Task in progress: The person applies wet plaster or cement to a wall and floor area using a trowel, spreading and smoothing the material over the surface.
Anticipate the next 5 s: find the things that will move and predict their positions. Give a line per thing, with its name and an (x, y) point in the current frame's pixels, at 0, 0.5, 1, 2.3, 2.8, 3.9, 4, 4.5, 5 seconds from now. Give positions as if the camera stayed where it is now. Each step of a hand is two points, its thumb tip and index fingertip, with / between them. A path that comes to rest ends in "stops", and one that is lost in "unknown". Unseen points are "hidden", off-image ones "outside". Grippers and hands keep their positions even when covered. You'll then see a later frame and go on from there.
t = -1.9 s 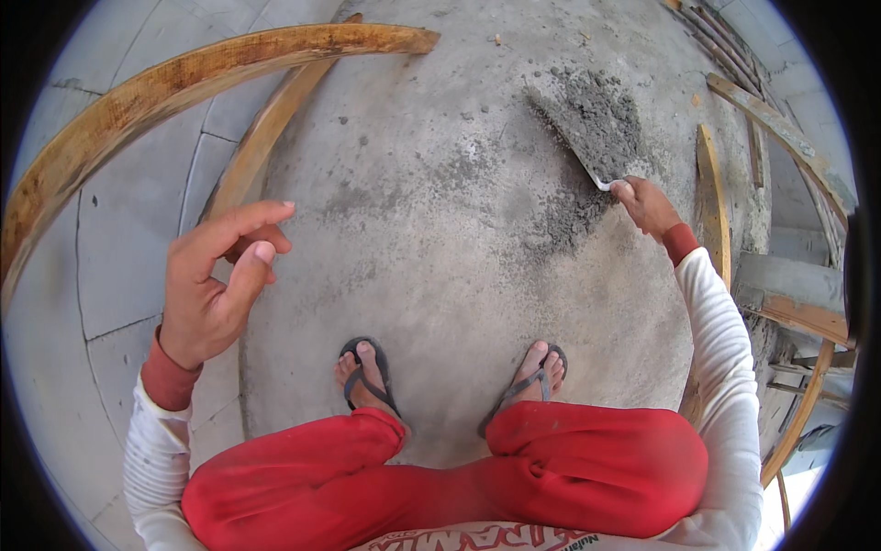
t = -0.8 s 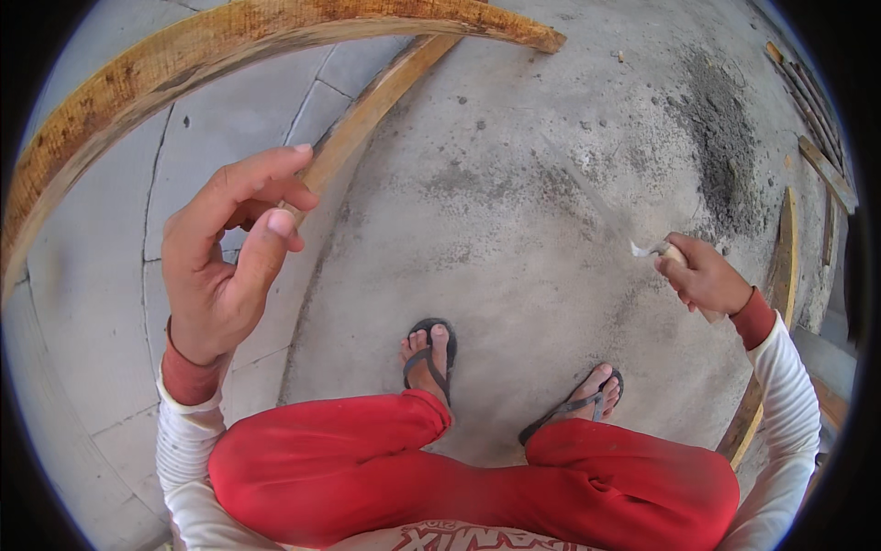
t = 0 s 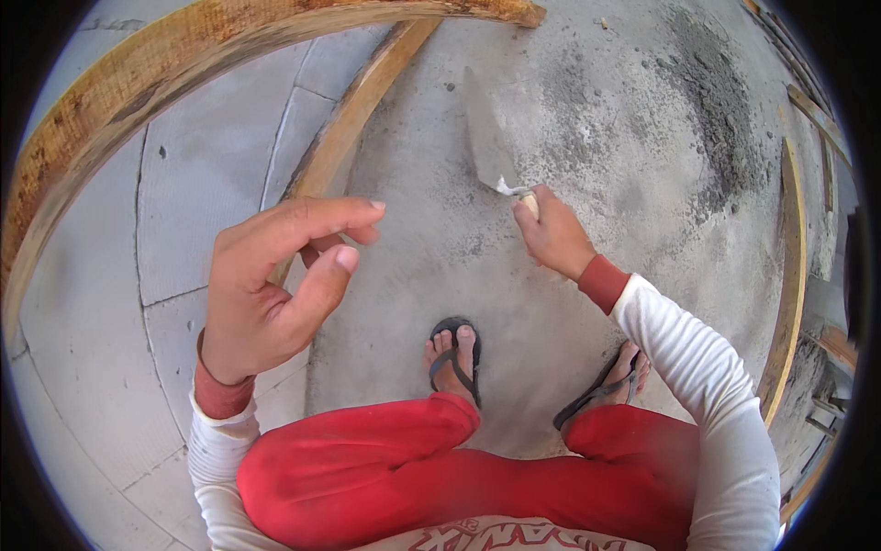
steel trowel with pale wooden handle: (493, 152) (418, 194) (397, 172) (417, 121) (446, 111) (606, 137) (611, 134) (510, 206) (599, 196)
left hand: (345, 256)/(369, 216) (389, 316)/(417, 300) (390, 319)/(427, 300) (405, 330)/(436, 320) (396, 324)/(431, 314) (445, 339)/(497, 329) (437, 336)/(488, 326) (374, 296)/(423, 262) (273, 418)/(301, 386)
right hand: (512, 207)/(524, 212) (436, 218)/(430, 229) (405, 202)/(401, 211) (428, 144)/(425, 156) (465, 137)/(459, 146) (600, 175)/(588, 183) (603, 173)/(591, 181) (557, 239)/(573, 232) (640, 229)/(651, 228)

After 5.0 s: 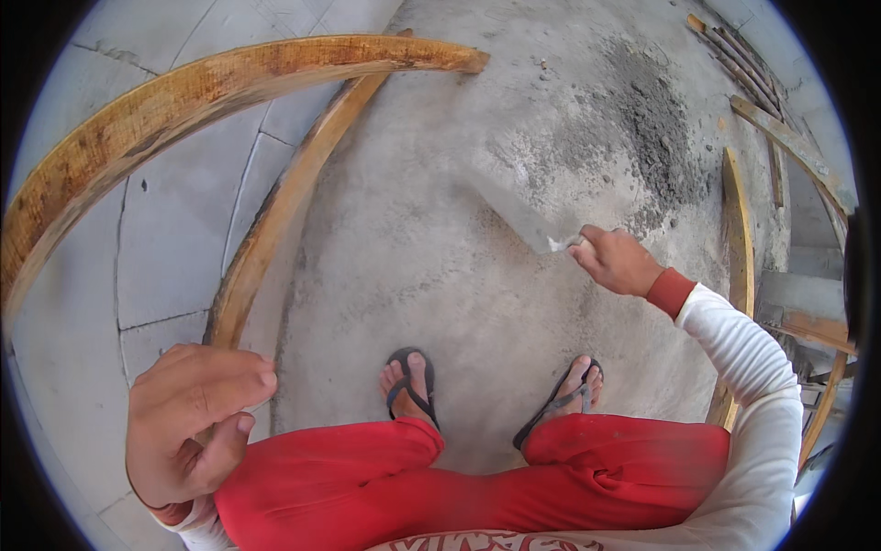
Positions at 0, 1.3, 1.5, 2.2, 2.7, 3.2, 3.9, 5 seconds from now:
steel trowel with pale wooden handle: (534, 226) (603, 130) (476, 216) (538, 108) (539, 180) (640, 132) (681, 177) (666, 318)
left hand: (244, 423)/(267, 388) (365, 497)/(384, 455) (384, 490)/(400, 446) (406, 483)/(426, 430) (404, 488)/(422, 437) (400, 506)/(412, 448) (403, 497)/(420, 438) (404, 465)/(418, 414)
right hand: (575, 252)/(587, 250) (628, 161)/(637, 174) (539, 217)/(552, 210) (572, 127)/(583, 134) (589, 204)/(602, 203) (657, 169)/(658, 187) (711, 210)/(719, 234) (638, 343)/(643, 344)

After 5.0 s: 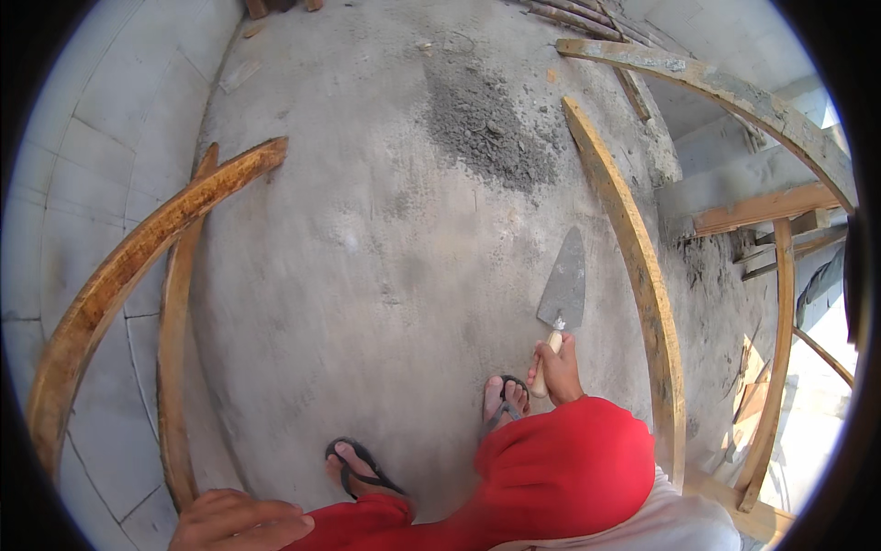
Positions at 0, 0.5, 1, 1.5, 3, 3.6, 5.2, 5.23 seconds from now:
steel trowel with pale wooden handle: (562, 300) (513, 141) (582, 144) (580, 102) (499, 151) (510, 101) (285, 128) (294, 131)
left hand: outside/(298, 533) outside (350, 511)/(363, 474) (328, 377)/(336, 344) unknown
right hand: (543, 337)/(551, 334) (502, 167)/(510, 166) (564, 191)/(583, 181) (552, 130)/(567, 129) (539, 145)/(544, 149) (537, 123)/(546, 137) (314, 138)/(326, 133) (329, 136)/(341, 132)

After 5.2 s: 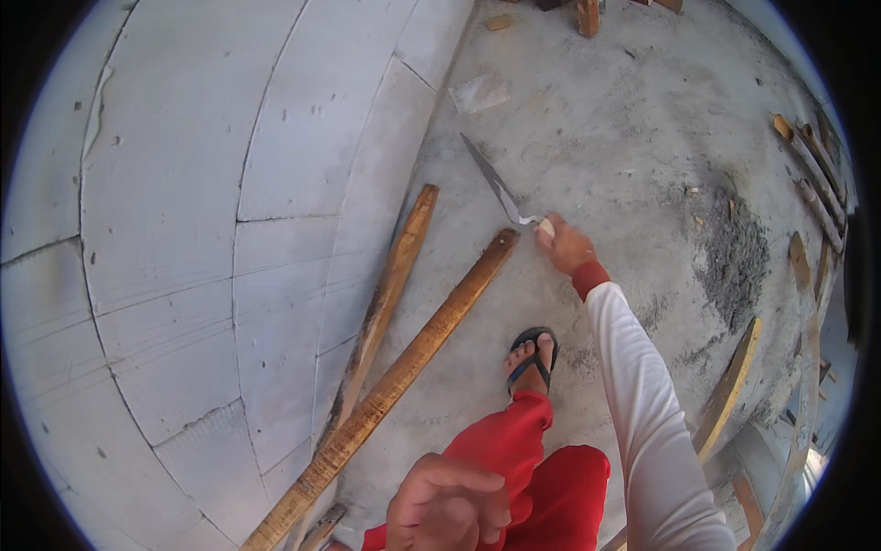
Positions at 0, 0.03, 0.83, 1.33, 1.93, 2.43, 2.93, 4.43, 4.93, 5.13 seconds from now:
steel trowel with pale wooden handle: (504, 196) (511, 201) (441, 144) (549, 167) (556, 126) (600, 113) (530, 83) (489, 136) (608, 203) (470, 175)
clear plastic wrapper: (479, 94) (479, 94) (479, 94) (637, 133) (690, 208) stops
left hand: (448, 507)/(479, 483) (458, 492)/(487, 471) (499, 465)/(511, 452) (497, 447)/(510, 431) (542, 320)/(537, 302) (575, 351)/(576, 332) (570, 342)/(569, 328) (534, 355)/(539, 359) (526, 351)/(530, 351) (515, 344)/(520, 344)
right hand: (530, 234)/(543, 222) (544, 238)/(557, 226) (449, 182)/(464, 187) (545, 212)/(550, 225) (548, 167)/(547, 182) (592, 149)/(588, 164) (533, 121)/(537, 134) (508, 172)/(521, 178) (596, 248)/(597, 256) (490, 210)/(502, 214)

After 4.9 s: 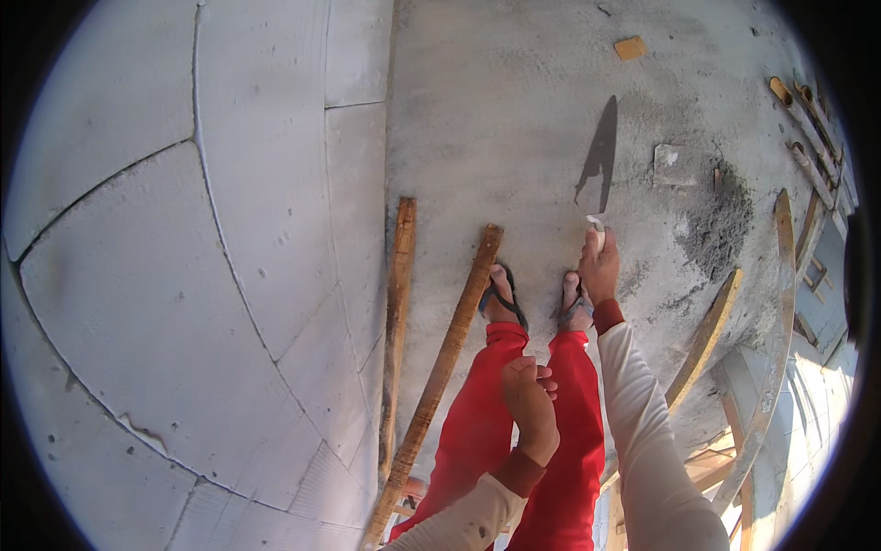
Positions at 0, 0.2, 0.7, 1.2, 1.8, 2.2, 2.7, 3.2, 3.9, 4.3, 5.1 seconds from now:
steel trowel with pale wooden handle: (596, 179) (452, 171) (652, 223) (642, 205) (586, 119) (611, 56) outside (705, 178) (718, 203) (622, 111) (691, 173)
clear plastic wrapper: (676, 165) (676, 165) (676, 165) (676, 165) (676, 165) (676, 165) (676, 165) (685, 174) (697, 187) (753, 280) (753, 280)
left hand: (531, 366)/(534, 360) (522, 365)/(526, 360) (538, 365)/(540, 361) (548, 353)/(550, 352) (685, 379)/(692, 357) (688, 257)/(693, 237) (685, 213)/(688, 196) (672, 268)/(680, 252) (658, 283)/(664, 268) (670, 283)/(675, 274) (675, 292)/(681, 286)
right hand: (586, 230)/(587, 231) (480, 208)/(492, 202) (639, 271)/(639, 275) (640, 257)/(644, 259) (584, 186)/(587, 183) (604, 97)/(605, 108) (594, 20)/(591, 35) (679, 187)/(668, 192) (698, 210)/(683, 213) (622, 160)/(622, 171) (683, 211)/(675, 220)

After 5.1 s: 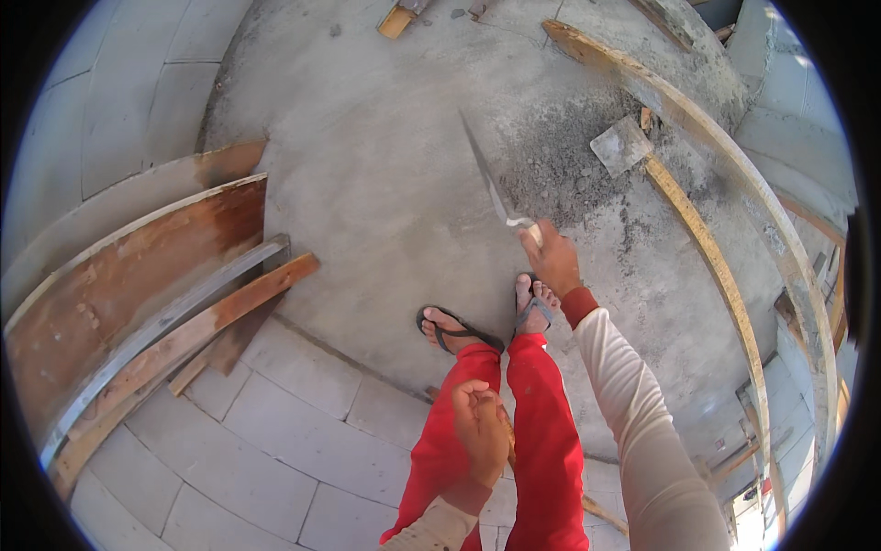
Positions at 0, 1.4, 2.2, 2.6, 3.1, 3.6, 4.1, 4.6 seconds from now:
steel trowel with pale wooden handle: (496, 193) (588, 177) (614, 174) (628, 190) (628, 324) (587, 233) (559, 167) (633, 206)
left hand: (488, 394)/(488, 387) (501, 403)/(500, 392) (500, 385)/(503, 377) (523, 405)/(531, 397) (604, 311)/(607, 300) (713, 134)/(709, 138) (776, 93)/(776, 99) (782, 92)/(782, 99)
right hand: (522, 231)/(535, 230) (595, 224)/(606, 225) (654, 204)/(661, 190) (667, 236)/(673, 226) (594, 339)/(598, 340) (551, 233)/(565, 244) (512, 147)/(522, 166) (577, 192)/(589, 210)

